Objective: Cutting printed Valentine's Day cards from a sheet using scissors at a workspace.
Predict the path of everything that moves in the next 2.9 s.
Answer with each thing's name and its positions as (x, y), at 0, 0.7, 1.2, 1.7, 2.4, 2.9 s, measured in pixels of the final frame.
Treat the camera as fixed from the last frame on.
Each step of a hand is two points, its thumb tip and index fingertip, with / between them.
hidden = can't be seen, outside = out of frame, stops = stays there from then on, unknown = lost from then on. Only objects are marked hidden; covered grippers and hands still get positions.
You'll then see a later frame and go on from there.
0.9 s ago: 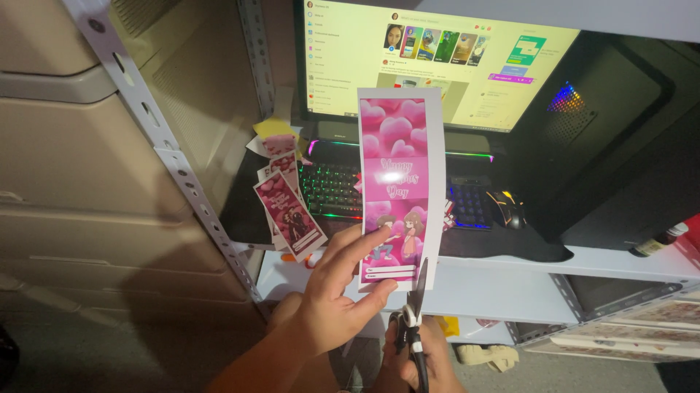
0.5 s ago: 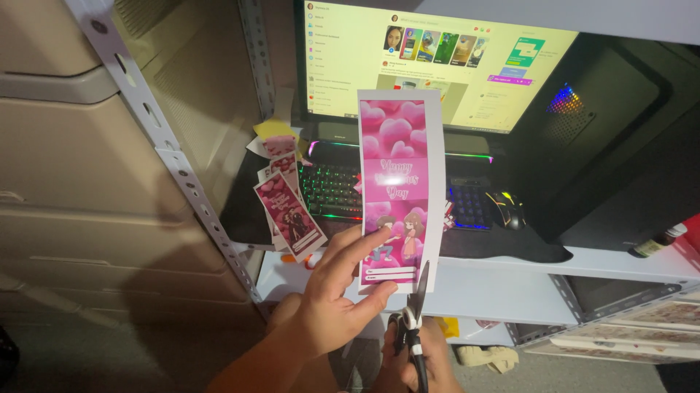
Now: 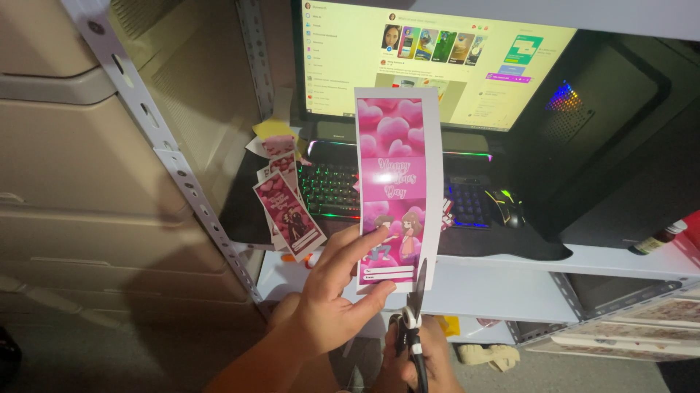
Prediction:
pink Valentine's card with white border: (396, 189) (396, 192) (398, 191) (398, 191) (399, 190) (387, 211)
left hand: (391, 282)/(385, 230) (392, 284)/(385, 232) (394, 285)/(387, 232) (395, 285)/(387, 230) (397, 284)/(387, 231) (390, 266)/(378, 214)
right hand: (411, 373)/(386, 350) (410, 374)/(392, 354) (411, 371)/(393, 363) (413, 373)/(398, 362) (416, 371)/(399, 356) (413, 373)/(405, 367)

